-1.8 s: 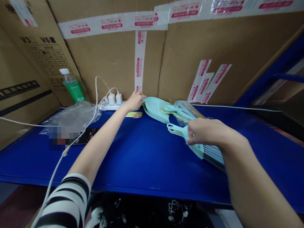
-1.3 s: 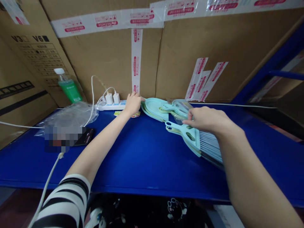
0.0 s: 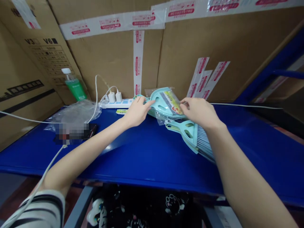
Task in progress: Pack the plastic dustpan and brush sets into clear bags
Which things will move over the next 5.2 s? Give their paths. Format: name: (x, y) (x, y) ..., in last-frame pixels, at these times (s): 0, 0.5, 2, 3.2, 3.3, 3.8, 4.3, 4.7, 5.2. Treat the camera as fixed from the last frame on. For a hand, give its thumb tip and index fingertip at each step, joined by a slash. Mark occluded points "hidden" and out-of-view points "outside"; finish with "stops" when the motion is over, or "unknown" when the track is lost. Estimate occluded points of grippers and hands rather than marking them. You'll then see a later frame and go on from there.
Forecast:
light blue hand brush: (164, 104) (135, 124) (131, 134) (128, 135) (127, 135) (124, 139) (122, 141) (124, 140) (126, 140)
light blue dustpan: (165, 110) (137, 130) (134, 139) (131, 140) (131, 140) (127, 145) (125, 146) (127, 146) (130, 145)
clear plastic bag: (167, 106) (139, 128) (138, 138) (136, 138) (135, 138) (132, 143) (129, 145) (132, 144) (136, 144)
yellow printed paper label: (173, 103) (143, 124) (142, 136) (146, 134) (150, 128) (129, 114) (118, 114) (122, 113) (122, 113)
left hand: (149, 107)/(153, 102) (119, 129)/(128, 122) (115, 134)/(125, 132) (113, 136)/(123, 134) (113, 136)/(122, 134) (110, 137)/(120, 137) (109, 138)/(119, 137) (109, 139)/(119, 137) (111, 137)/(124, 130)
right hand: (182, 105)/(179, 107) (149, 130)/(148, 127) (149, 126)/(151, 132) (153, 129)/(146, 121) (158, 125)/(150, 119) (140, 110)/(127, 101) (132, 110)/(126, 110) (163, 129)/(158, 124) (177, 129)/(168, 128)

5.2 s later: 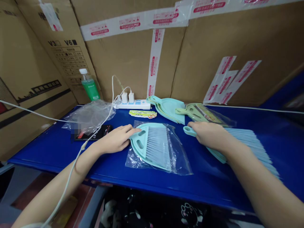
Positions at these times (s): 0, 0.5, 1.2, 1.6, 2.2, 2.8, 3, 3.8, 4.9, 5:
light blue hand brush: (147, 142) (148, 142) (147, 133) (150, 126) (151, 130) (149, 141) (149, 141) (153, 137) (245, 141) (245, 140)
light blue dustpan: (151, 149) (152, 148) (151, 139) (153, 133) (154, 137) (153, 147) (152, 147) (149, 131) (170, 107) (171, 106)
clear plastic bag: (158, 148) (160, 147) (156, 136) (159, 130) (96, 98) (77, 88) (82, 97) (89, 113) stops
stack of blue and green brushes: (227, 144) (238, 153) (241, 153) stops
left hand: (128, 138)/(141, 132) (129, 137)/(145, 135) (128, 131)/(141, 127) (129, 131)/(141, 131) (75, 105)/(76, 90) (74, 104)/(67, 90) (90, 113)/(88, 110) (141, 146)/(134, 141) (150, 102)/(149, 99) (152, 100)/(152, 98)
right hand: (199, 133)/(187, 132) (203, 133)/(192, 128) (160, 131)/(164, 115) (164, 125)/(171, 110) (164, 127)/(171, 109) (161, 136)/(162, 118) (161, 137)/(161, 119) (145, 158)/(149, 155) (228, 140)/(236, 153) (225, 141)/(234, 153)

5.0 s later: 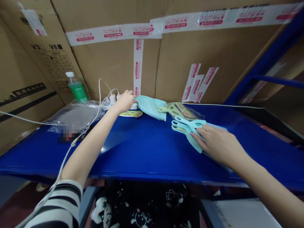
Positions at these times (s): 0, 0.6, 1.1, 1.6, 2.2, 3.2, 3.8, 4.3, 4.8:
light blue hand brush: (200, 129) (201, 130) (203, 130) (203, 130) (200, 128) (194, 125) (197, 127) stops
light blue dustpan: (151, 106) (156, 105) (159, 107) stops
green brush with grey bristles: (180, 111) (180, 111) (180, 111) (182, 111) (156, 111) (138, 136) stops
light green dustpan: (182, 113) (182, 113) (182, 113) (184, 113) (159, 115) (141, 142) stops
clear plastic bag: (188, 112) (188, 112) (188, 112) (192, 112) (163, 114) (143, 140) (142, 141) (142, 140) (144, 141)
yellow printed paper label: (186, 111) (186, 111) (186, 111) (189, 110) (162, 109) (146, 134) (146, 136) stops
left hand: (136, 101)/(137, 99) (142, 99)/(145, 98) (151, 102)/(155, 102) (172, 109)/(172, 107) (144, 114)/(144, 111) (123, 136)/(128, 131) (120, 137)/(129, 134) stops
right hand: (190, 131)/(198, 140) (189, 119)/(193, 124) (187, 119)/(186, 120) (185, 140)/(180, 124) (189, 139)/(177, 127) (187, 135)/(179, 132) (159, 133)/(158, 134) (158, 129)/(151, 121) (155, 127)/(156, 133)

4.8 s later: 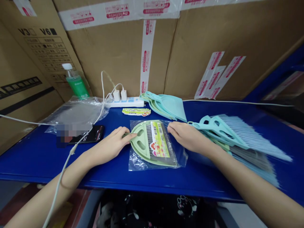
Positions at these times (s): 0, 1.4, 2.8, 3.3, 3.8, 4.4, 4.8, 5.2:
green brush with grey bristles: (148, 141) (146, 143) (146, 136) (149, 129) (162, 112) (147, 133) (148, 139) (152, 134)
light green dustpan: (152, 148) (149, 150) (150, 143) (154, 136) (165, 120) (151, 141) (153, 146) (150, 128)
clear plastic bag: (156, 145) (156, 146) (156, 140) (158, 134) (112, 102) (77, 110) stops
yellow printed paper label: (160, 140) (171, 124) (158, 113) stops
left hand: (128, 141)/(138, 136) (126, 140)/(137, 137) (127, 137)/(134, 133) (128, 136)/(135, 131) (84, 116)/(95, 108) (89, 119)/(83, 126) (125, 135)/(124, 129) (135, 143)/(134, 137)
right hand: (168, 128)/(169, 135) (179, 115)/(168, 110) (166, 124)/(161, 120) (162, 125)/(156, 116) (176, 114)/(168, 105) (160, 128)/(156, 117) (164, 130)/(157, 117) (148, 151)/(148, 148)

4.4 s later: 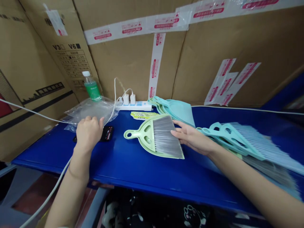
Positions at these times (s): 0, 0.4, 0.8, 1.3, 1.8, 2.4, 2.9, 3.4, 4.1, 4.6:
light blue hand brush: (244, 140) (244, 140) (244, 140) (244, 140) (244, 140) (244, 140) (255, 137) (251, 137) (297, 145) (277, 155)
green brush with grey bristles: (155, 135) (155, 140) (158, 136) (168, 130) (245, 115) (252, 135) (255, 134) (248, 132) (289, 137) (267, 149)
light green dustpan: (159, 141) (160, 146) (159, 129) (175, 120) (193, 108) (188, 108) (210, 109) stops
stack of blue and green brushes: (242, 157) (242, 157) (242, 157) (242, 157) (242, 157) (242, 157) (242, 157) (242, 157) (249, 155) (256, 169)
left hand: (102, 119)/(96, 125) (134, 135)/(133, 130) (143, 144)/(142, 138) (147, 136)/(150, 129) (165, 105)/(167, 99) (162, 100)/(168, 102) (209, 134)/(204, 126) (204, 127)/(206, 123) (211, 142)/(214, 133) (208, 149)/(208, 144)
right hand: (167, 131)/(163, 120) (171, 134)/(165, 121) (155, 152)/(155, 149) (160, 149)/(163, 150) (225, 120)/(224, 127) (228, 142)/(241, 146) (239, 138)/(250, 145) (226, 136)/(235, 144) (259, 145)/(267, 153) (244, 156)/(251, 163)

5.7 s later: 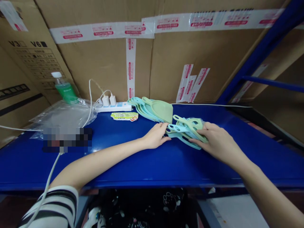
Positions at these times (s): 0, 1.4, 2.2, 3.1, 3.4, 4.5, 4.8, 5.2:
green brush with grey bristles: (199, 128) (195, 129) (199, 130) (202, 130) (204, 132) stops
stack of blue and green brushes: (197, 140) (195, 142) (195, 141) (197, 141) (207, 143) stops
left hand: (169, 139)/(171, 129) (173, 134)/(173, 127) (171, 138)/(173, 130) (162, 136)/(165, 127) (146, 142)/(150, 139) (124, 146)/(117, 149) (124, 145)/(117, 148) (123, 144)/(116, 146)
right hand: (187, 134)/(198, 141) (193, 139)/(198, 143) (198, 142)/(198, 140) (199, 141)/(195, 133) (169, 135)/(163, 129) (137, 133)/(141, 137) (138, 134)/(140, 139) (139, 133)/(141, 134)

